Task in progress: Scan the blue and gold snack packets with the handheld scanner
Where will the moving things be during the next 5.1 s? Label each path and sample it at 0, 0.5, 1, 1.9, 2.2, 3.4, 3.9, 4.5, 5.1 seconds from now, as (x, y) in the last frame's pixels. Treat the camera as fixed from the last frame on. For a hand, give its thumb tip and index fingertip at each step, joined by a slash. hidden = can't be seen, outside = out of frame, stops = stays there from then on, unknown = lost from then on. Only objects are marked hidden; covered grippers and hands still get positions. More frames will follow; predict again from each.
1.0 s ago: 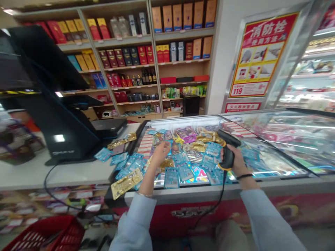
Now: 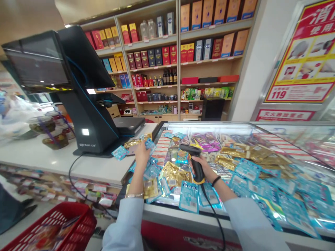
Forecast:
black and yellow handheld barcode scanner: (196, 164) (197, 162) (197, 164) (204, 157) (230, 147) (318, 182) (317, 185) (314, 185) (314, 185)
blue snack packet: (150, 145) (169, 140) (169, 140) (167, 140) (176, 143) (239, 160) (244, 165) (242, 163) (240, 162)
left hand: (150, 148)/(147, 141) (168, 141)/(164, 134) (168, 140)/(167, 136) (166, 140)/(164, 138) unknown
right hand: (192, 157)/(190, 159) (192, 154)/(192, 159) (191, 156)/(191, 159) (202, 146)/(198, 152) (230, 136)/(222, 141) (323, 176)/(308, 175) (329, 177)/(312, 178) (322, 177)/(307, 178) (319, 178)/(301, 174)

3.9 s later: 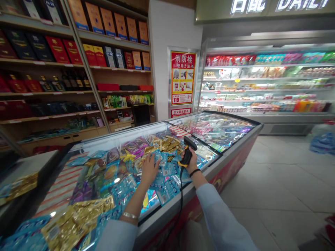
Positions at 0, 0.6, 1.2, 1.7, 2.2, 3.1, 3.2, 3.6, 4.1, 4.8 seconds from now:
black and yellow handheld barcode scanner: (187, 152) (186, 153) (184, 153) (127, 164) (111, 177) (107, 184) (106, 184) (107, 185) (108, 185) (121, 168)
gold snack packet: (64, 229) (64, 229) (64, 229) (64, 229) (71, 225) (71, 175) (69, 174) (59, 174) (60, 176) (80, 173)
left hand: (158, 160)/(154, 153) (160, 162)/(155, 154) (127, 159)/(127, 154) (51, 243)/(58, 227) (52, 234)/(54, 223) (64, 182)/(55, 185) (62, 182)/(54, 185) (53, 183)/(43, 189) (54, 184)/(43, 188) (69, 180)/(68, 177)
right hand: (189, 146)/(186, 149) (187, 147)/(184, 150) (184, 149)/(180, 150) (122, 157)/(121, 162) (105, 170)/(107, 179) (98, 179)/(102, 184) (98, 179)/(101, 185) (98, 180)/(101, 184) (100, 178)/(101, 184) (119, 155)/(112, 167)

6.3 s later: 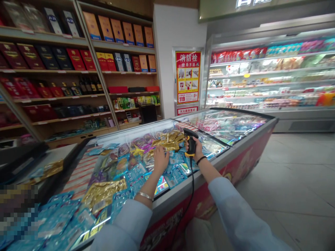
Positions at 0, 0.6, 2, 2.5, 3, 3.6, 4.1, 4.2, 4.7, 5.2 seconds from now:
black and yellow handheld barcode scanner: (191, 142) (187, 140) (117, 168) (115, 169) (114, 168) (115, 169) (114, 170) (115, 171) (127, 152) (179, 138)
blue snack packet: hidden (44, 211) (59, 187) (71, 163) (86, 166) (73, 160) (76, 162) (79, 161) (88, 159) (156, 142)
left hand: (166, 152)/(166, 151) (150, 143)/(143, 128) (71, 177)/(69, 174) (73, 165)/(68, 167) (92, 170)/(91, 164) (83, 166)/(81, 165) (84, 166)/(82, 165) (85, 166)/(83, 165) (92, 160)/(86, 156) (158, 146)/(149, 136)
right hand: (193, 137)/(188, 139) (187, 135)/(182, 137) (112, 160)/(112, 168) (110, 161)/(109, 168) (109, 160)/(108, 168) (110, 161)/(110, 170) (107, 164)/(107, 171) (108, 164)/(108, 171) (125, 143)/(122, 150) (178, 134)/(175, 135)

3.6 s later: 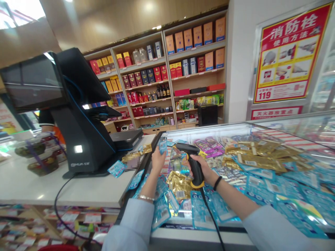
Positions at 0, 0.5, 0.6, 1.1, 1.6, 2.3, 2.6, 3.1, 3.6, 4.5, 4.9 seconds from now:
black and yellow handheld barcode scanner: (194, 165) (193, 166) (194, 166) (208, 151) (292, 153) (326, 161) (334, 162) (253, 141) (197, 156) (194, 162) (194, 164)
blue snack packet: (163, 145) (164, 147) (165, 147) (172, 148) (241, 149) (251, 160) (252, 163) stops
gold snack packet: hidden hidden hidden hidden hidden hidden hidden (183, 183) (183, 183) (161, 148) (162, 148)
left hand: (165, 152)/(164, 150) (165, 152)/(164, 151) (166, 152)/(164, 151) (172, 149)/(168, 144) (242, 154)/(227, 138) (258, 167)/(242, 154) (255, 159)/(238, 151) (194, 148)/(192, 147) (177, 174)/(174, 172) (154, 146)/(154, 145) (155, 146)/(155, 145)
right hand: (190, 155)/(189, 164) (188, 157)/(186, 164) (189, 157)/(187, 164) (207, 141)/(201, 147) (293, 145)/(280, 146) (334, 153)/(312, 153) outside/(321, 156) (255, 133)/(243, 136) (195, 148)/(192, 153) (188, 156)/(189, 160) (187, 157)/(189, 161)

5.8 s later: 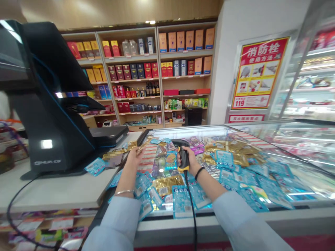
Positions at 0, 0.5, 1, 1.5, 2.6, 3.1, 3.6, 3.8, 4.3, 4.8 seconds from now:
black and yellow handheld barcode scanner: (183, 154) (223, 137) (251, 147) (253, 148) (257, 148) (198, 141) (187, 150) (186, 153) (185, 153) (184, 156)
gold snack packet: (162, 140) (184, 131) (228, 158) (226, 159) (239, 187) stops
blue snack packet: (116, 178) (116, 178) (116, 178) (116, 178) (116, 178) (116, 178) (116, 178) (119, 180) (148, 146) (155, 148)
right hand: (181, 147)/(179, 151) (223, 128)/(217, 132) (253, 143)/(244, 144) (258, 142)/(248, 144) (261, 142)/(249, 142) (196, 135)/(192, 137) (185, 145)/(183, 148) (183, 147)/(182, 150) (183, 147)/(182, 152) (180, 150)/(180, 155)

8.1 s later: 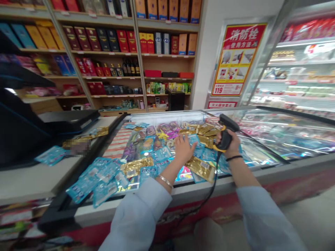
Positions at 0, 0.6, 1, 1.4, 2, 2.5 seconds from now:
black and yellow handheld barcode scanner: (226, 134) (182, 121) (164, 133) (148, 144) stops
blue snack packet: hidden hidden (98, 168) (100, 163) (122, 136) (122, 137)
left hand: (196, 142)/(186, 135) (130, 118)/(129, 118) (102, 161)/(107, 156) (106, 156)/(106, 153) (122, 142)/(119, 135) (121, 140)/(119, 135)
right hand: (227, 131)/(222, 133) (180, 115)/(177, 117) unknown

